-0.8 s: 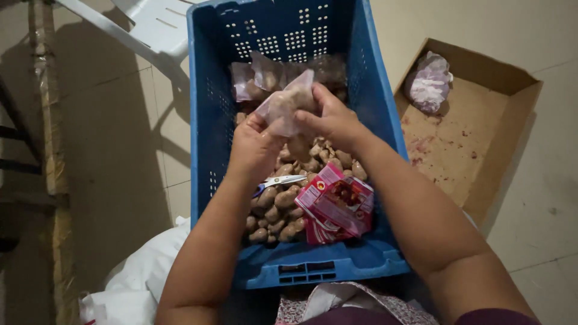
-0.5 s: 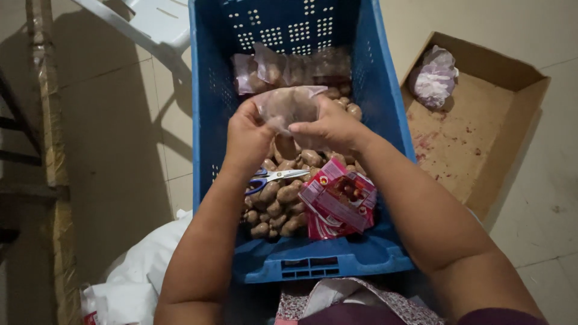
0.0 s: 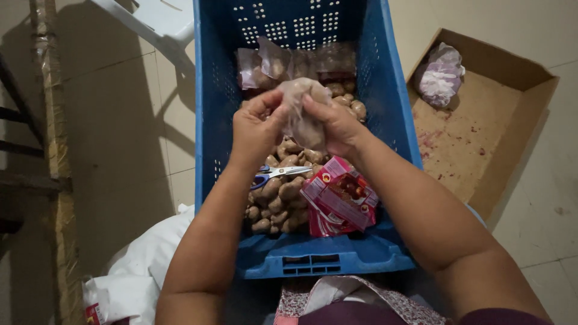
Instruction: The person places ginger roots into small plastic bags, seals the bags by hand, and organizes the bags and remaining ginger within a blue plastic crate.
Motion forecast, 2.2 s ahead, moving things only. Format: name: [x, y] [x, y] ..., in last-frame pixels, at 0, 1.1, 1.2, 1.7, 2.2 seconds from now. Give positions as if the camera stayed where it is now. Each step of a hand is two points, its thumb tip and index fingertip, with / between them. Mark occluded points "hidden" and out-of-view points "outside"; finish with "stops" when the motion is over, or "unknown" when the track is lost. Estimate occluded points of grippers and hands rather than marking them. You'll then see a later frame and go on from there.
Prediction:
left hand: [288, 108]/[282, 93] [286, 131]/[279, 124] [285, 126]/[278, 121] [284, 113]/[279, 118] [288, 115]/[281, 122]
right hand: [305, 98]/[300, 98] [309, 93]/[305, 96] [309, 91]/[302, 96] [316, 88]/[302, 95] [317, 84]/[294, 86]

